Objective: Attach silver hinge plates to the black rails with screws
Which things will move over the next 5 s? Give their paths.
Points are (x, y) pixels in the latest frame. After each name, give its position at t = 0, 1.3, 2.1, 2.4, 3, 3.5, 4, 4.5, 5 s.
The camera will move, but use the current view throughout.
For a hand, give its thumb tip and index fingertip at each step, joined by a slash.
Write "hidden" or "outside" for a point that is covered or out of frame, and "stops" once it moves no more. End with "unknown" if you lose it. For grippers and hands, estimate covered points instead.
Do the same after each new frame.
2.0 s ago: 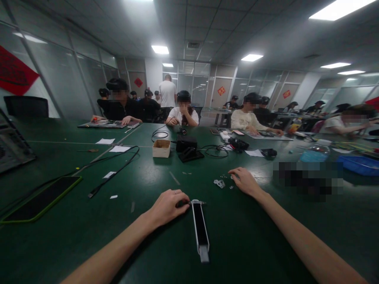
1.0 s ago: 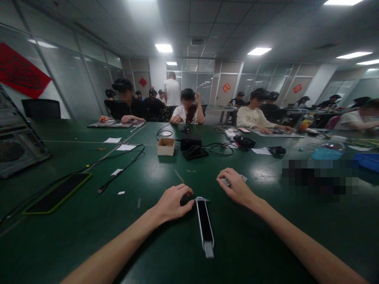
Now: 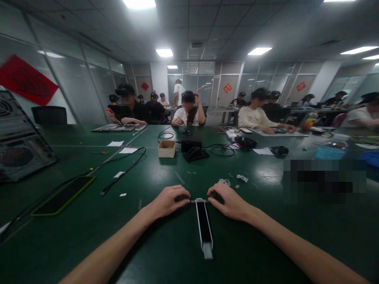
silver hinge plate: (224, 182) (224, 182) (224, 182) (224, 182) (225, 184) (225, 185) (227, 186) (227, 186) (203, 194)
right hand: (210, 199)/(208, 198) (210, 201)/(209, 202) (229, 183)/(225, 179) (230, 184)/(225, 183) (227, 188)/(229, 189) (228, 187)/(227, 188) (230, 182)/(227, 181) (231, 181)/(234, 184) (210, 191)/(213, 199)

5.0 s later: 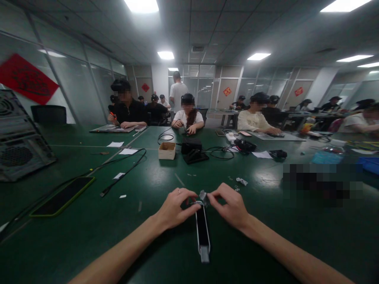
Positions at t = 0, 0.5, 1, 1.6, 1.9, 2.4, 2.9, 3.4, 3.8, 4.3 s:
silver hinge plate: (203, 196) (181, 185) (185, 202) (187, 204) (188, 205) hidden hidden hidden hidden hidden
silver hinge plate: (242, 181) (242, 181) (242, 181) (242, 181) (242, 181) (239, 180) (221, 198) (206, 207) (208, 214) (213, 207)
left hand: (198, 205)/(197, 200) (183, 185)/(183, 180) (185, 198)/(186, 197) (188, 201)/(189, 199) (187, 203)/(190, 199) (187, 207)/(189, 207) stops
right hand: (211, 194)/(213, 201) (212, 200)/(210, 199) (209, 207)/(207, 206) (209, 207)/(207, 207) (209, 207)/(208, 207) (240, 180)/(243, 182) (217, 196)/(218, 199) (208, 204)/(208, 206) (207, 208)/(207, 209) (211, 205)/(211, 203)

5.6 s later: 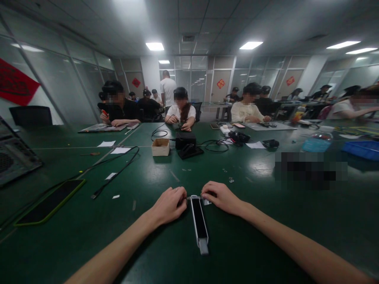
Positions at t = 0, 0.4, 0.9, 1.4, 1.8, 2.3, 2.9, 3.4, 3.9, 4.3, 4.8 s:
left hand: (185, 201)/(185, 202) (185, 202)/(185, 202) (185, 200)/(185, 201) (184, 201)/(185, 200) (185, 201)/(185, 201) (185, 201)/(185, 201) (184, 202)/(185, 202) (186, 201)/(186, 200) (184, 198)/(185, 197) (183, 196)/(185, 196) (184, 196)/(187, 193)
right hand: (204, 195)/(202, 197) (205, 200)/(200, 198) (212, 189)/(209, 185) (234, 178)/(230, 179) (223, 181)/(222, 182) (207, 197)/(204, 198) (206, 198)/(202, 197) (206, 200)/(203, 196) (228, 171)/(224, 168) (231, 173)/(229, 174) (220, 174)/(215, 174)

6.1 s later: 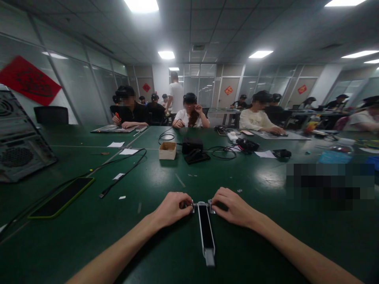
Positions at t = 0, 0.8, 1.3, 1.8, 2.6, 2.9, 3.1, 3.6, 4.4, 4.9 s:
small silver nut: (241, 191) (241, 191) (241, 191) (241, 191) (238, 190) (222, 197) (213, 202) hidden hidden hidden
right hand: (214, 207)/(212, 207) (214, 207)/(212, 207) (214, 208)/(212, 208) (214, 208)/(212, 208) (239, 190)/(238, 190) (223, 198)/(221, 195) (216, 204)/(213, 204) (212, 210)/(212, 207) (212, 211)/(212, 206) (214, 207)/(211, 206)

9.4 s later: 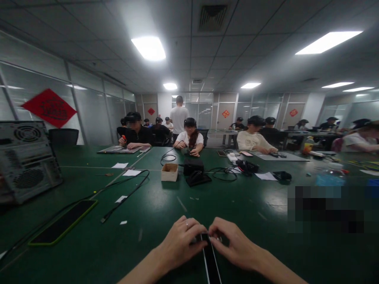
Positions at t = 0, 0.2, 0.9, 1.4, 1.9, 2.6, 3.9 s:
left hand: (203, 240)/(205, 235) (206, 241)/(210, 233) (190, 231)/(190, 228) (195, 238)/(196, 235) stops
right hand: (213, 240)/(212, 240) (209, 238)/(208, 245) (222, 226)/(222, 228) (220, 237)/(219, 235) (219, 237)/(217, 236) stops

